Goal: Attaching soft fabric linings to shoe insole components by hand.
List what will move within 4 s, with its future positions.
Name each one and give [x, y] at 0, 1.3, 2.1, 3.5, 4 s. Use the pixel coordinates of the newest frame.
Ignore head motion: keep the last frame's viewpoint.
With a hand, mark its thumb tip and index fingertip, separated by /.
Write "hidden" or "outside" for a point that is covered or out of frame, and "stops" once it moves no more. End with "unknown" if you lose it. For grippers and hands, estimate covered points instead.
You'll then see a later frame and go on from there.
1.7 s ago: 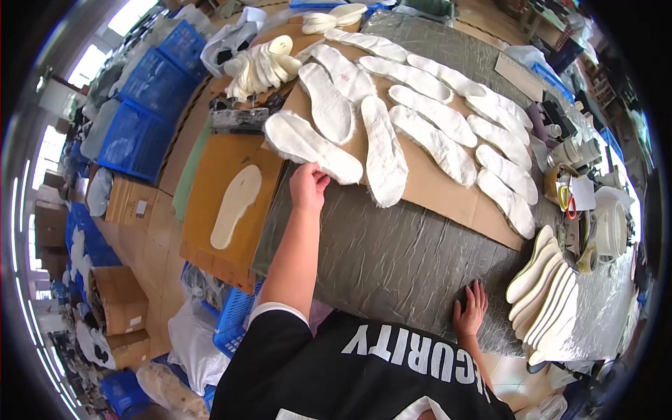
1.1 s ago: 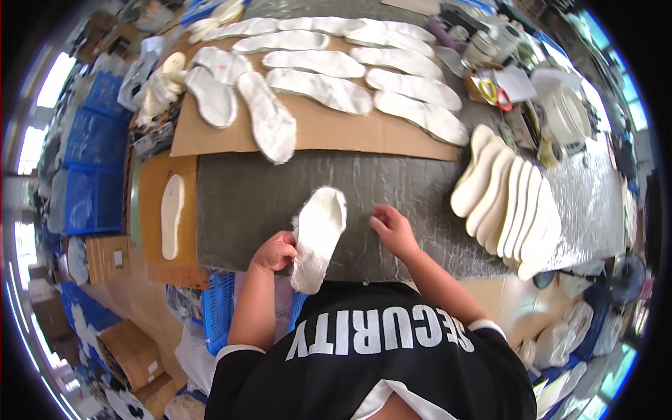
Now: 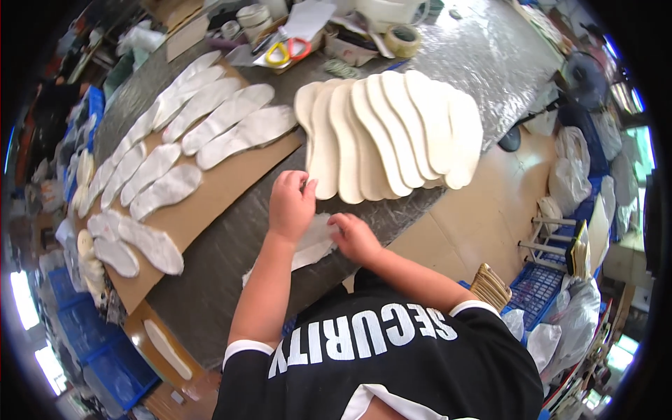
white fluffy fabric lining: [308, 245] [315, 249] [286, 245] [315, 252] [330, 251]
cream insole marked 6: hidden [286, 229] [213, 284] [275, 262] [297, 261]
left hand: [312, 182]/[305, 178] [242, 290]/[247, 280] [213, 308]/[204, 290] [282, 299]/[257, 278] [302, 296]/[277, 263]
right hand: [332, 236]/[330, 225] [326, 203]/[322, 203] [294, 285]/[282, 263] [329, 266]/[323, 253] [343, 246]/[333, 233]

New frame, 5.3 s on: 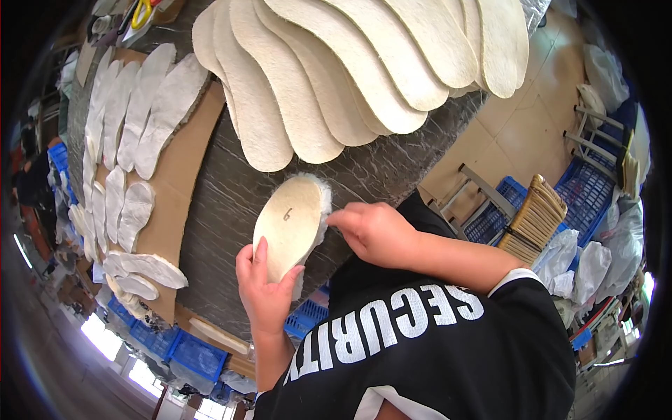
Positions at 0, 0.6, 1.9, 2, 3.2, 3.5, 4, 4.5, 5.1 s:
white fluffy fabric lining: [322, 215] [322, 212] [332, 212] [332, 213] [295, 228] [299, 224] [300, 216] [288, 231] [268, 262]
cream insole marked 6: [287, 231] [286, 229] [298, 230] [299, 228] [309, 241] [310, 236] [311, 233] [299, 248] [276, 262]
left hand: [300, 270]/[262, 242] [295, 269]/[263, 240] [314, 263]/[278, 235] [315, 262]/[279, 235] [298, 271]/[281, 259] [291, 261]/[284, 258] [289, 247]/[286, 249] [275, 272]/[259, 262] [276, 271]/[278, 260]
right hand: [344, 231]/[324, 218] [344, 249]/[324, 229] [346, 258]/[333, 248] [349, 258]/[338, 248] [354, 248]/[320, 218] [359, 243]/[322, 210] [354, 247]/[317, 205] [329, 251]/[287, 228] [300, 272]/[249, 265]

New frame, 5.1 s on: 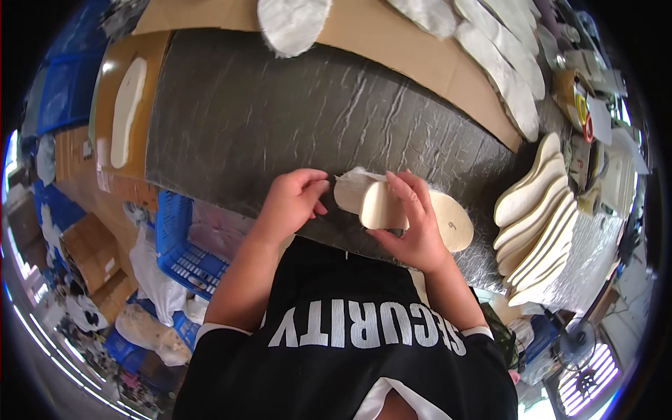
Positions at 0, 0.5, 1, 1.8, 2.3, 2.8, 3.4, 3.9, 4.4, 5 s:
white fluffy fabric lining: [357, 185] [365, 182] [372, 179] [372, 181] [375, 198] [368, 199] [351, 197] [363, 194] [364, 205] [365, 233]
cream insole marked 6: [397, 212] [397, 208] [399, 207] [397, 209] [395, 217] [391, 219] [385, 222] [378, 220] [378, 225] [367, 243]
left hand: [323, 185]/[327, 178] [350, 192]/[352, 196] [356, 194]/[361, 198] [365, 217]/[358, 201] [357, 222]/[349, 208] [347, 199]/[344, 205] [328, 206]/[326, 193] [318, 209]/[313, 202] [329, 209]/[327, 196] [357, 239]/[352, 233]
right hand: [373, 232]/[382, 179] [374, 228]/[383, 176] [376, 228]/[384, 175] [367, 229]/[381, 175] [371, 215]/[375, 198] [364, 215]/[371, 204] [350, 208]/[360, 199] [377, 216]/[378, 190] [370, 228]/[372, 206] [371, 254]/[383, 239]

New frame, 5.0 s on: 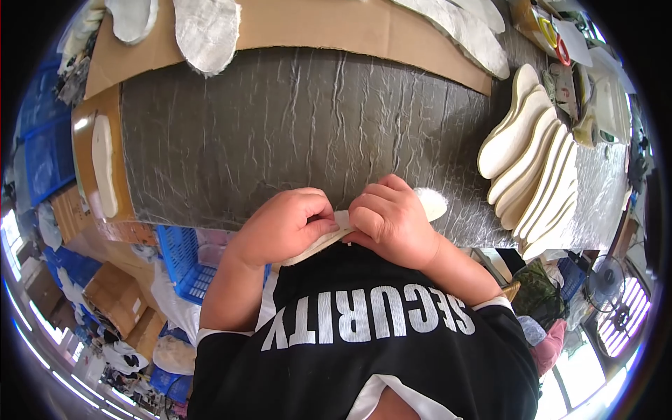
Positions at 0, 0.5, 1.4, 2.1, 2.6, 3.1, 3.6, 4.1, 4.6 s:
white fluffy fabric lining: [340, 220] [335, 228] [335, 223] [337, 213] [348, 202] [348, 220] [347, 220] [354, 228] [370, 242]
cream insole marked 6: [344, 230] [343, 235] [341, 234] [342, 228] [358, 224] [354, 238] [355, 238] [359, 214] [374, 233]
left hand: [334, 228]/[328, 223] [335, 213]/[334, 220] [329, 222]/[327, 228] [327, 222]/[319, 210] [333, 215]/[335, 203] [336, 232]/[339, 218] [338, 226]/[337, 220] [316, 161]/[316, 159] [339, 230]/[352, 210]
right hand: [353, 240]/[357, 223] [353, 244]/[356, 234] [353, 237]/[352, 230] [351, 232]/[346, 213] [351, 217]/[349, 195] [356, 231]/[352, 215] [357, 234]/[355, 214] [387, 269]/[347, 195] [393, 281]/[336, 225]

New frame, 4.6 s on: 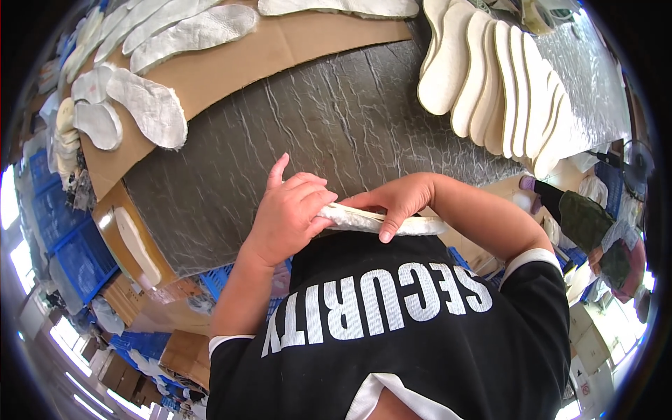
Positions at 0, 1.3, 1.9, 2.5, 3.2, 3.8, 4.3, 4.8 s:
white fluffy fabric lining: [359, 223] [345, 203] [376, 152] [355, 144] [334, 162] [369, 217] stops
cream insole marked 6: [359, 213] [343, 183] [354, 151] [340, 147] [331, 169] [370, 225] [366, 225] [365, 226]
left hand: [329, 223]/[329, 202] [321, 214]/[315, 200] [343, 208]/[329, 194] [334, 213]/[325, 188] [345, 213]/[344, 201] [363, 227]/[369, 223] [359, 229]/[361, 225] [358, 228]/[362, 224]
right hand: [387, 251]/[330, 220] [374, 201]/[362, 178] [354, 180]/[353, 170] [341, 162]/[335, 159] [348, 183]/[331, 158] [363, 216]/[367, 218] [361, 216]/[365, 214] [379, 231]/[367, 216]

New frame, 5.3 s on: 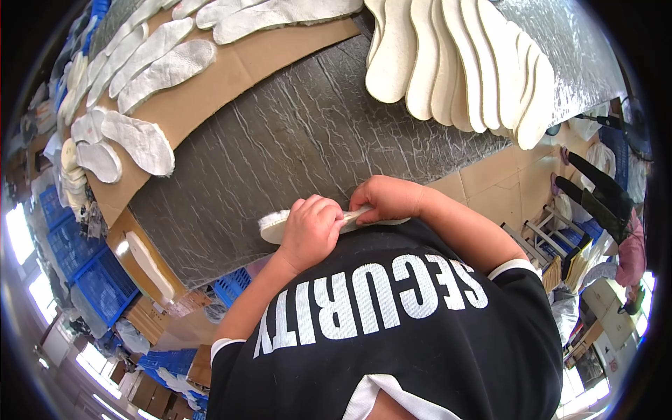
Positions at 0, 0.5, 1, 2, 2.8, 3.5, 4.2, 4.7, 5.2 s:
white fluffy fabric lining: [349, 214] [350, 216] [337, 214] [327, 219] [329, 205] [327, 210] [303, 169] [355, 211] [375, 229]
cream insole marked 6: [346, 224] [350, 225] [341, 226] [334, 233] [341, 219] [338, 221] [308, 164] [353, 203] [368, 219]
left hand: [338, 223]/[336, 220] [340, 223]/[338, 224] [333, 228]/[330, 210] [322, 230]/[319, 214] [318, 220]/[317, 209] [318, 223]/[314, 217] [296, 188]/[293, 177] [338, 211]/[341, 207] [352, 240]/[358, 235]
right hand: [360, 226]/[356, 214] [356, 225]/[351, 215] [353, 222]/[354, 213] [338, 223]/[339, 213] [332, 207]/[333, 205] [329, 209]/[328, 207] [314, 188]/[283, 154] [342, 198]/[328, 196] [359, 219]/[363, 219]

